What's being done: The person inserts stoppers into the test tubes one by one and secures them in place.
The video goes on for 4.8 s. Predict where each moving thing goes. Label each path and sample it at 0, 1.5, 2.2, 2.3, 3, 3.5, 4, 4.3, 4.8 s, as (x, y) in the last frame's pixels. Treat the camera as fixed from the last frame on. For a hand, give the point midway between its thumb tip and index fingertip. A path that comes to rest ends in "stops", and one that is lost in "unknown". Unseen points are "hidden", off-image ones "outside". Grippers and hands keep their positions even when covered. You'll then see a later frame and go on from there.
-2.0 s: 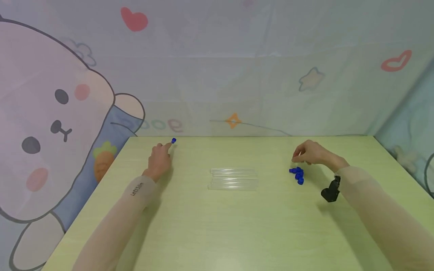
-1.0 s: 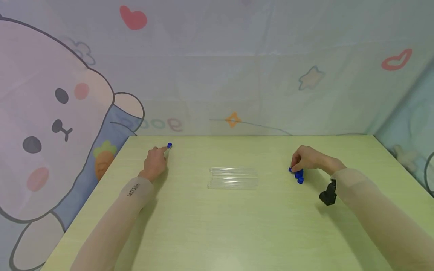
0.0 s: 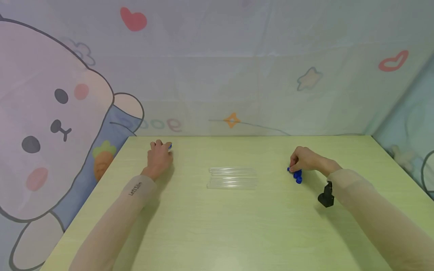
clear test tube: (231, 169) (231, 169) (231, 169) (231, 169) (233, 159) (232, 152) (234, 149) stops
blue stopper: (289, 169) (289, 169) (289, 169) (289, 169) (288, 169) (281, 146) (277, 142) (272, 143) (268, 143)
left hand: (172, 147) (223, 160) (231, 164) (231, 164) (230, 158) (230, 153) (232, 150) stops
right hand: (285, 168) (285, 168) (285, 169) (284, 168) (282, 167) (276, 148) (273, 141) (268, 142) (264, 143)

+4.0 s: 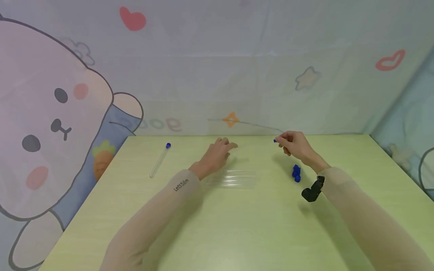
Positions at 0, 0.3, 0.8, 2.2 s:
blue stopper: (276, 141) (271, 142) (267, 142) (257, 145)
right hand: (272, 140) (267, 141) (263, 142) (255, 145)

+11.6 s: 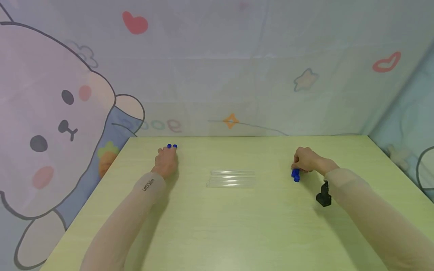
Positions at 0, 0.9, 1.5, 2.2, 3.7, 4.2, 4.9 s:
clear test tube: (174, 151) (169, 157) (166, 161) stops
clear test tube: (232, 172) (232, 172) (232, 172) (232, 172) (232, 157) (232, 156) (233, 154)
blue stopper: hidden hidden hidden hidden (296, 161) (281, 154) (267, 150)
left hand: (175, 151) (183, 152) (197, 154) (219, 161) (232, 157) stops
right hand: (286, 166) (287, 166) (287, 166) (287, 166) (287, 158) (277, 149) (264, 146)

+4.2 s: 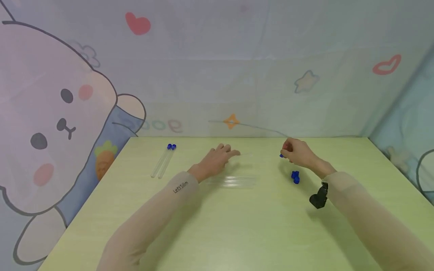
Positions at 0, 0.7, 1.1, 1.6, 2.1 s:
blue stopper: (281, 155) (268, 151) (261, 151) (257, 152) (258, 151)
right hand: (277, 150) (264, 147) (258, 148) (256, 151) (255, 151)

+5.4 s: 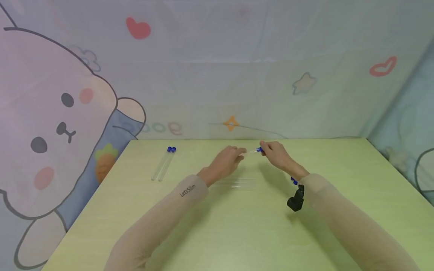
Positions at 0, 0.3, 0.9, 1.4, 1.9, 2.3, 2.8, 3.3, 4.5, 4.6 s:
clear test tube: (237, 154) (238, 158) (234, 156) (213, 152) (196, 152) (182, 152) (178, 153) (177, 153) (170, 164) (170, 164)
blue stopper: (260, 150) (260, 150) (253, 148) (228, 142) (206, 141) (189, 143) (180, 148) (179, 149) stops
left hand: (242, 154) (244, 154) (237, 153) (217, 150) (198, 150) (184, 151) (179, 154) (178, 157) (203, 157) (209, 158)
right hand: (258, 149) (259, 149) (264, 149) (281, 160) (287, 168) stops

